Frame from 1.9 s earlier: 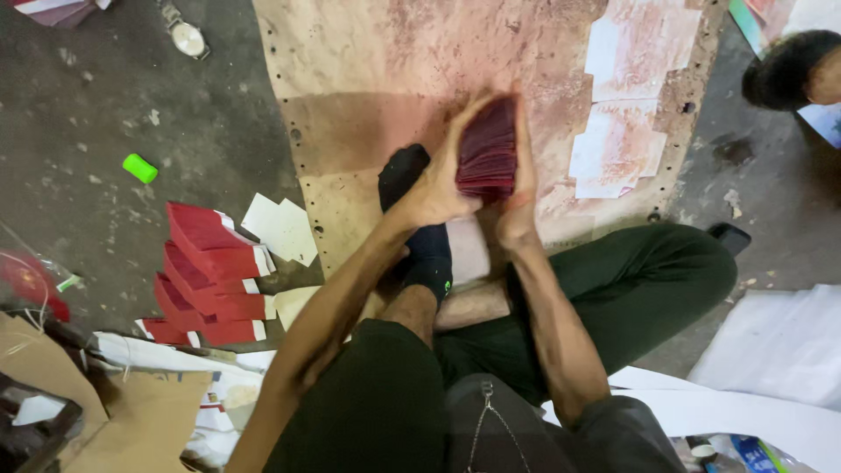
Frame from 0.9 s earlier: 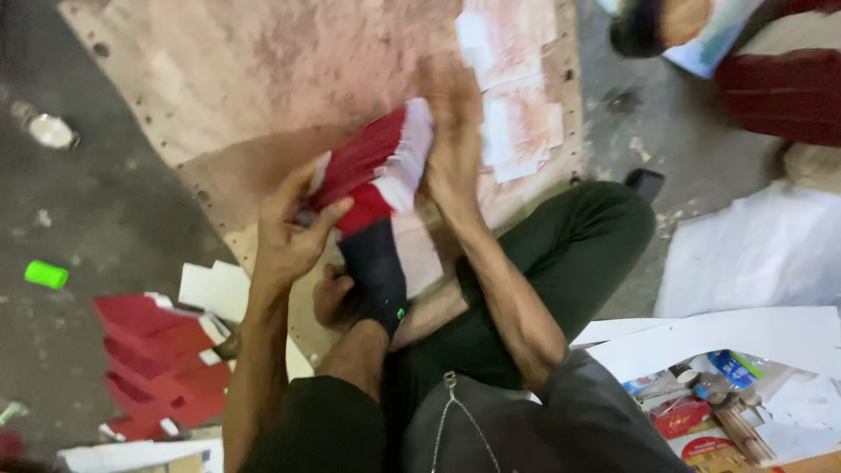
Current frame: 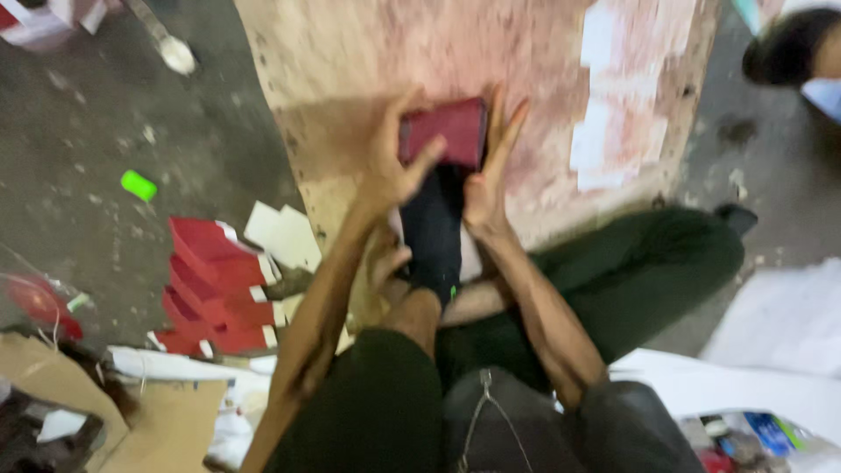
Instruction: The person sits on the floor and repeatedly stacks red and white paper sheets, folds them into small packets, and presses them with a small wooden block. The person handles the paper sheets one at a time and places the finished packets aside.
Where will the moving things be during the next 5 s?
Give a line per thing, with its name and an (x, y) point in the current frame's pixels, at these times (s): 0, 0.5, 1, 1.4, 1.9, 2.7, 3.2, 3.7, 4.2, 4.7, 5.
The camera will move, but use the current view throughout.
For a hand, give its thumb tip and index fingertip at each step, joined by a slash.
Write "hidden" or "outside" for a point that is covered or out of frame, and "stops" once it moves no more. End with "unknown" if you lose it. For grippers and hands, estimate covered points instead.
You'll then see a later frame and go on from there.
stack of red and white paper sheets: (444, 134) (441, 144) (446, 168) (441, 148) (442, 150) (437, 152) (437, 148) (450, 150) (447, 156) (447, 146) (443, 163)
left hand: (445, 161)/(422, 115) (445, 157)/(429, 113) (434, 156)/(427, 127) (434, 157)/(422, 129) (433, 159)/(423, 137) (429, 154)/(421, 135) (422, 140)/(410, 130) (424, 151)/(423, 127) (428, 148)/(433, 140) (431, 147)/(433, 139) (434, 140)/(436, 136)
right hand: (465, 220)/(522, 125) (458, 175)/(490, 105) (457, 204)/(470, 151) (458, 194)/(463, 162) (459, 195)/(461, 164) (457, 196)/(451, 167) (460, 200)/(454, 165) (454, 202)/(453, 147) (451, 204)/(454, 152) (446, 202)/(457, 150) (455, 188)/(472, 134)

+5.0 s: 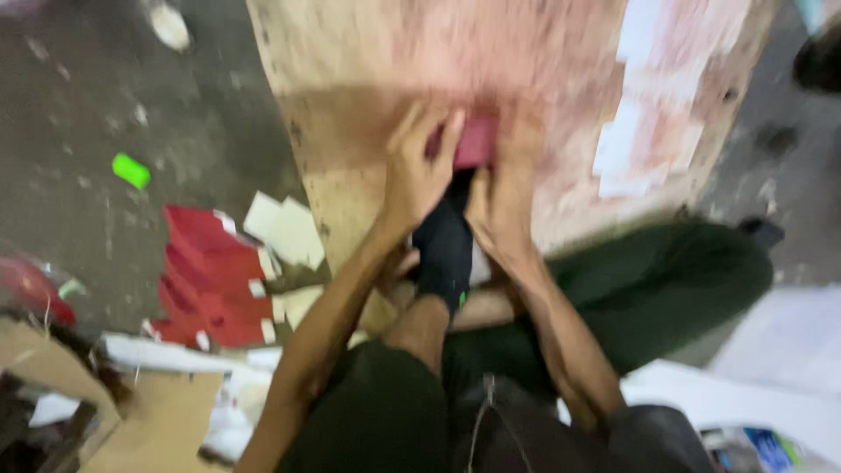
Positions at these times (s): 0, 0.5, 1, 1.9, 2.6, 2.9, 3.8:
stack of red and white paper sheets: (469, 141) (476, 148) (462, 158) (472, 162) (470, 168) (491, 68) (497, 43)
left hand: (461, 114)/(463, 108) (463, 146)/(458, 129) (457, 182)/(462, 141) (466, 163)/(475, 133) (468, 167)/(472, 138) (434, 120)/(449, 75) (435, 83)/(461, 35)
right hand: (480, 168)/(504, 109) (481, 170)/(500, 112) (486, 179)/(495, 131) (488, 155)/(505, 121) (501, 148)/(501, 117) (514, 117)/(557, 66) (485, 128)/(478, 68)

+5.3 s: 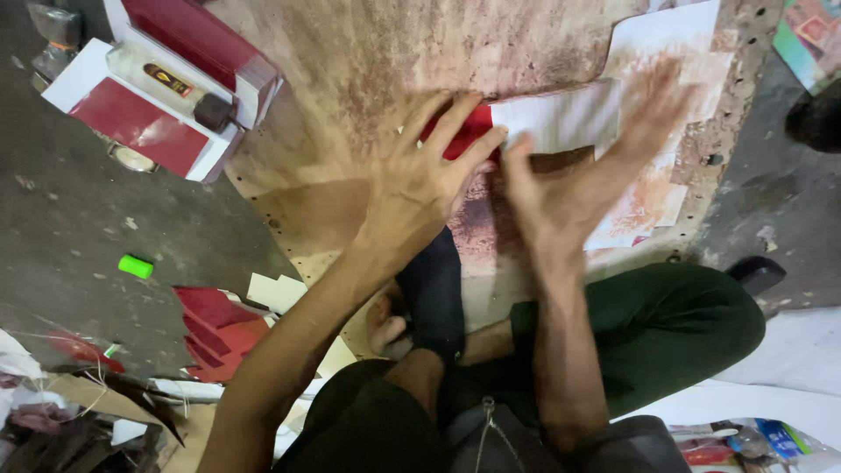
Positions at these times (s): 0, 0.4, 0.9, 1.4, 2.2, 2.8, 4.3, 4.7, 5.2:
stack of red and white paper sheets: (513, 124) (508, 96) (514, 108) (515, 106) (519, 102) (534, 91) (496, 107) (513, 94) (501, 97)
round black brush with wooden handle: (816, 118) (816, 118) (816, 118) (816, 118) (816, 118) outside (615, 109) (577, 158) (589, 106)
left hand: (477, 150)/(494, 124) (482, 145)/(505, 113) (474, 152)/(474, 86) (449, 136)/(457, 110) (452, 136)/(491, 108) (479, 140)/(496, 101) (484, 157)/(458, 89) (478, 136)/(448, 56) (483, 127)/(450, 50)
right hand: (506, 124)/(653, 78) (499, 134)/(631, 77) (499, 141)/(505, 128) (500, 138)/(511, 134) (624, 148)/(667, 112) outside (586, 135)/(634, 104) (539, 157)/(588, 100) (556, 97)/(614, 45)

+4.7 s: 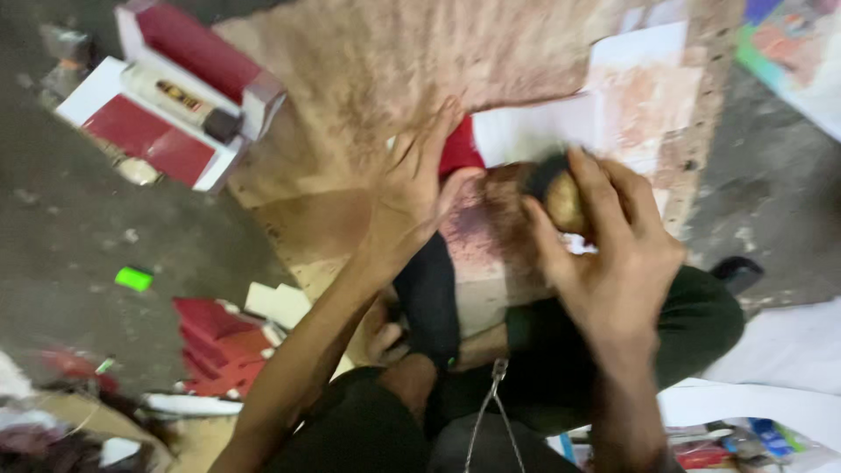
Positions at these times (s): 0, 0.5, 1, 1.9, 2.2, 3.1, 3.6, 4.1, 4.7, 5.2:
stack of red and white paper sheets: (499, 135) (487, 139) (496, 139) (466, 147) (499, 142) (517, 180) (570, 163) (517, 174) (471, 239) (455, 235)
stack of red and white paper sheets: hidden hidden hidden hidden hidden (426, 59) (379, 85) stops
round black brush with wooden handle: (562, 194) (571, 145) (521, 174) (516, 135) (561, 182) outside stops
left hand: (469, 174)/(436, 105) (474, 166)/(437, 101) (471, 182)/(468, 132) (492, 166)/(443, 90) (483, 171)/(451, 116) (420, 107)/(413, 65) (511, 174)/(523, 128) (496, 217)/(494, 177) (455, 258)/(444, 227) (431, 248)/(453, 211)
right hand: (527, 194)/(567, 142) (541, 136)/(589, 89) (505, 179)/(546, 139) (505, 144)/(553, 93) (532, 171)/(584, 142) (488, 220)/(606, 139) (540, 227)/(580, 181) (526, 250)/(545, 224) (473, 250)/(488, 251) (474, 261)/(478, 270)

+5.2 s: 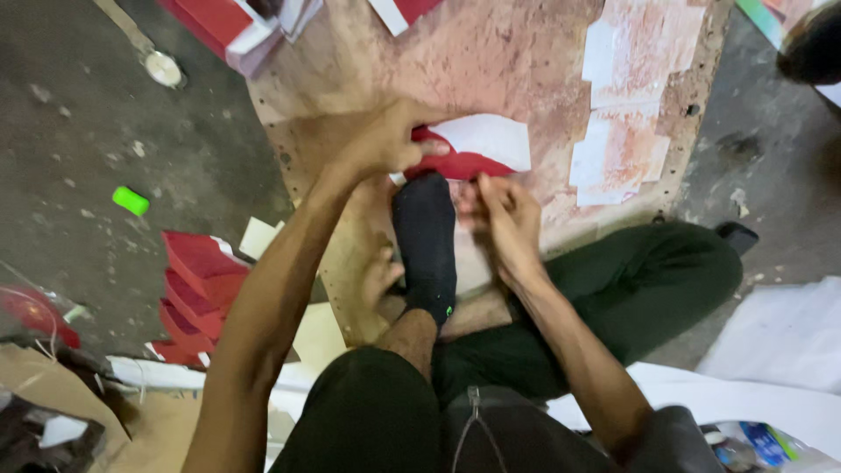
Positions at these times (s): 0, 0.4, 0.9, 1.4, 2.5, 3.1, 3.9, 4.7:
stack of red and white paper sheets: (467, 147) (457, 164) (468, 156) (465, 157) (462, 142) (462, 142) (454, 146) (455, 149)
left hand: (442, 157)/(468, 120) (433, 183)/(460, 137) (453, 203)/(458, 154) (457, 206)/(459, 153) (467, 199)/(452, 141) stops
right hand: (482, 177)/(484, 188) (556, 105)/(564, 86) (503, 144)/(516, 117) (506, 143)/(519, 121) (494, 132)/(509, 110) (497, 133)/(514, 110) (490, 134)/(504, 109) (490, 126)/(505, 108)

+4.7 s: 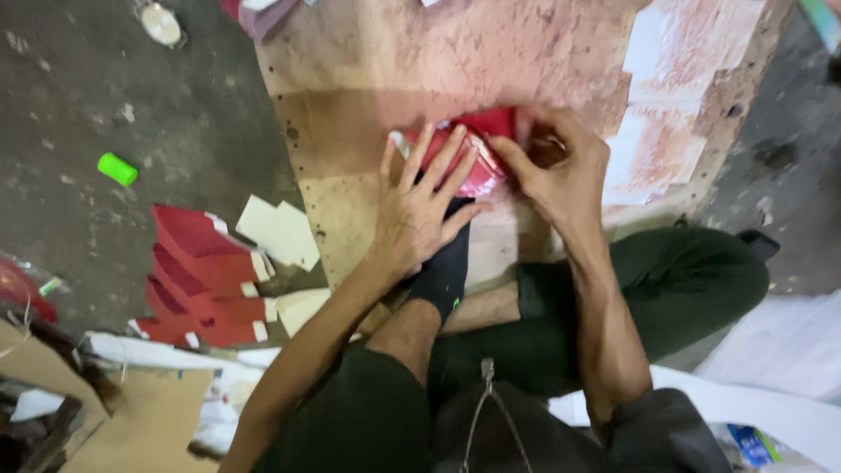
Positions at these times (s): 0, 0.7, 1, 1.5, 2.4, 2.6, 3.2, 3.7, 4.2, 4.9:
stack of red and white paper sheets: (473, 148) (474, 136) (470, 145) (468, 152) (462, 154) (466, 151) (465, 129) (469, 126) (462, 136) (462, 142)
left hand: (486, 205)/(473, 141) (480, 205)/(464, 144) (477, 205)/(463, 147) (480, 208)/(462, 145) (471, 202)/(449, 136) (463, 195)/(452, 141) (469, 189)/(457, 129) (466, 188)/(457, 131) (463, 189)/(450, 133) (464, 191)/(449, 134)
right hand: (513, 127)/(531, 109) (512, 123)/(526, 102) (507, 127)/(525, 105) (508, 129)/(520, 112) (505, 123)/(518, 106) (507, 126)/(521, 108) (492, 113)/(514, 94) (498, 115)/(518, 94) (490, 117)/(506, 94) (484, 123)/(502, 94)

